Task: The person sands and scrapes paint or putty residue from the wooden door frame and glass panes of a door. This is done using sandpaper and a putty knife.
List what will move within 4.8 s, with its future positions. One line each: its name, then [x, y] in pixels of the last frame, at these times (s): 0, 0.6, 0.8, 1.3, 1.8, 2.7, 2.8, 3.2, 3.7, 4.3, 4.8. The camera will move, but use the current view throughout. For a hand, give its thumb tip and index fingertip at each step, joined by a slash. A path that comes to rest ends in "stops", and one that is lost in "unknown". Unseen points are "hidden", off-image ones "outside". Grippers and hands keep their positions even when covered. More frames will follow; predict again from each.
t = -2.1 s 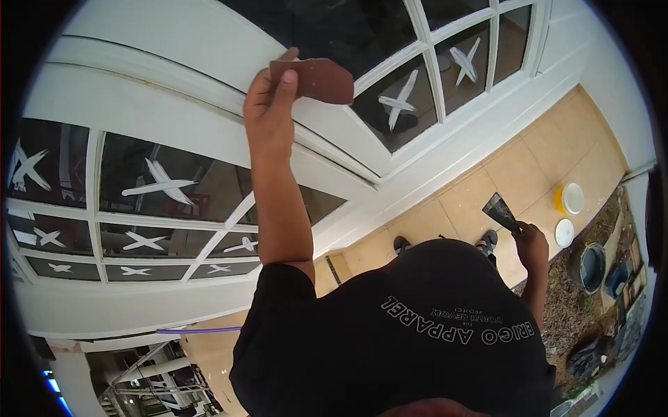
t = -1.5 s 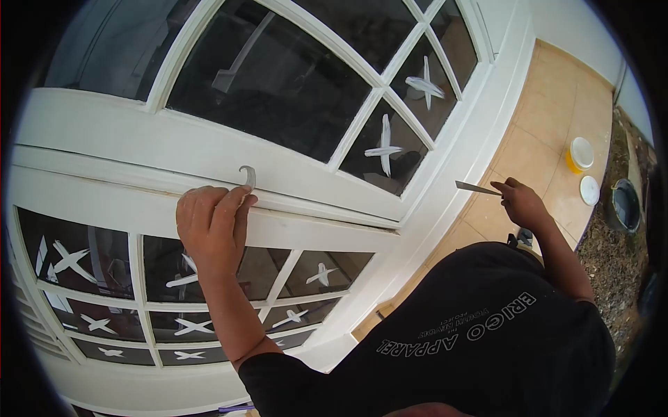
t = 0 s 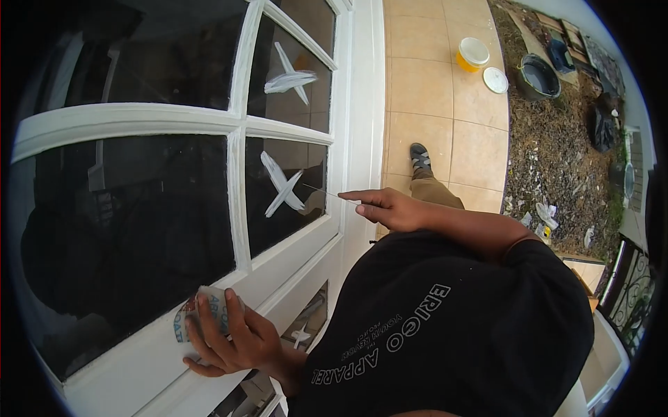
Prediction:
reddish-brown sandpaper piece: [204, 316] [196, 271] [197, 270] [194, 263] [201, 259] stops
metal putty knife: [336, 196] [322, 174] [328, 178] [330, 176] [324, 176] [321, 176] stops
left hand: [231, 300]/[234, 292] [223, 249]/[220, 242] [223, 251]/[221, 244] [222, 250]/[214, 247] [228, 247]/[215, 245] [230, 245]/[218, 243] stops
right hand: [358, 209]/[341, 198] [349, 178]/[327, 163] [347, 176]/[337, 169] [333, 176]/[344, 178] [327, 174]/[338, 169] [324, 175]/[333, 169] stops

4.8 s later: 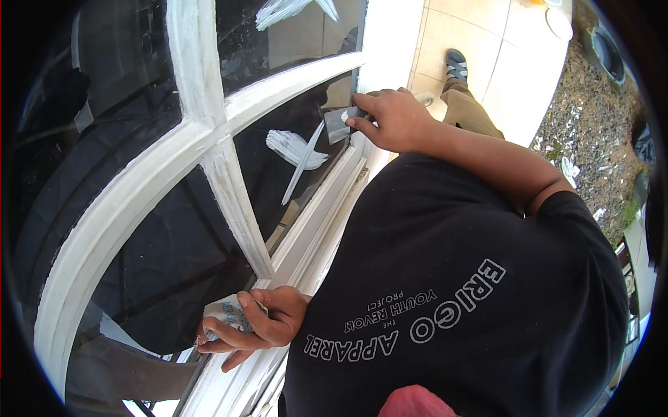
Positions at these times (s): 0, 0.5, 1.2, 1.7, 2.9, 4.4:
reddish-brown sandpaper piece: [225, 317] [225, 316] [225, 316] [224, 301] stops
left hand: [249, 287]/[236, 287] [248, 287]/[236, 286] [249, 288]/[235, 285] [250, 269]/[237, 268] stops

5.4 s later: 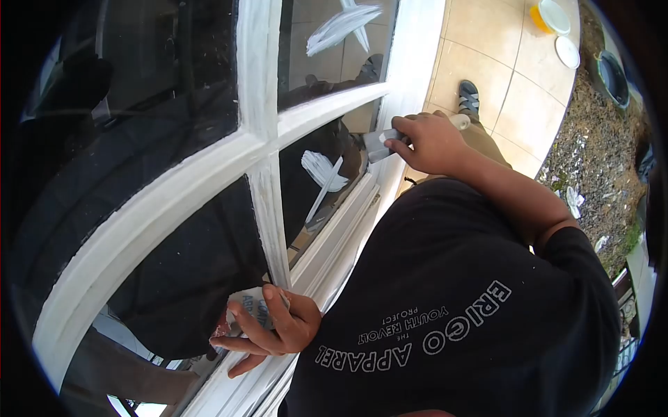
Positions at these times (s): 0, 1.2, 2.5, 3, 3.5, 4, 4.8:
metal putty knife: [385, 142] [360, 158] [358, 163] [357, 165] [359, 161] [366, 153] [361, 161]
right hand: [391, 142]/[400, 134] [371, 160]/[375, 147] [370, 165]/[370, 149] [369, 165]/[372, 152] [370, 161]/[376, 150] [375, 153]/[381, 141] [371, 164]/[373, 148]

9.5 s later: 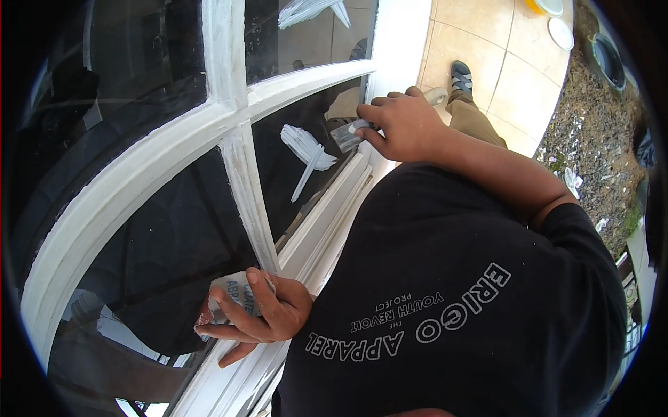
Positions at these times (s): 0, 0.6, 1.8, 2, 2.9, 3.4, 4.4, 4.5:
reddish-brown sandpaper piece: [230, 297] [230, 297] [225, 304] [236, 308] [404, 199] [326, 121] [456, 132] [462, 124]
metal putty knife: [354, 132] [347, 141] [347, 133] [390, 95] hidden hidden [532, 106] [518, 140]
left hand: [252, 268]/[247, 261] [256, 267]/[246, 263] [248, 268]/[240, 264] [264, 279]/[259, 275] [414, 203]/[410, 196] [358, 128]/[346, 108] [444, 134]/[448, 118] [444, 127]/[453, 109]
right hand: [365, 132]/[367, 119] [358, 144]/[358, 130] [357, 129]/[366, 115] [395, 97]/[403, 89] [576, 158]/[585, 155] [625, 127]/[632, 119] [543, 129]/[541, 85] [533, 153]/[528, 111]

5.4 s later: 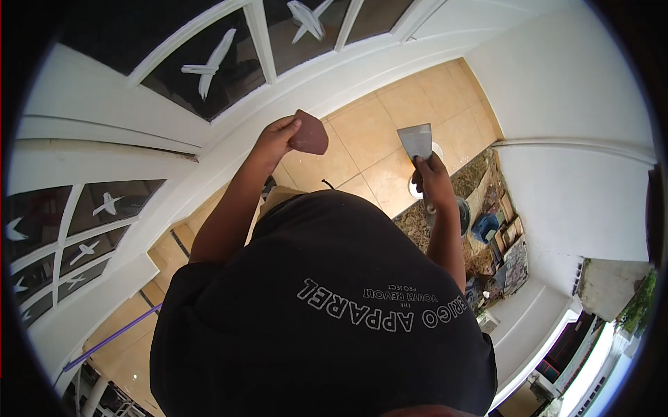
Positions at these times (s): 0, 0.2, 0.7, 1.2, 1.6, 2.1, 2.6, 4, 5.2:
reddish-brown sandpaper piece: [309, 133] [322, 147] [384, 169] [353, 177] [258, 166] [223, 177] [259, 144] [191, 190] [223, 143]
metal putty knife: [417, 149] [415, 172] [415, 190] [383, 191] [310, 171] [250, 187] [295, 145] [239, 190] [259, 148]
left hand: [299, 120]/[305, 119] [314, 130]/[317, 129] [379, 160]/[378, 156] [349, 176]/[355, 173] [249, 172]/[256, 161] [219, 195]/[227, 183] [255, 166]/[266, 152] [178, 194]/[179, 178] [222, 155]/[233, 147]
right hand: [418, 156]/[415, 161] [412, 177]/[407, 176] [420, 202]/[406, 206] [385, 211]/[390, 184] [315, 187]/[317, 149] [233, 203]/[235, 180] [268, 166]/[278, 148] [241, 187]/[250, 207] [267, 145]/[285, 153]

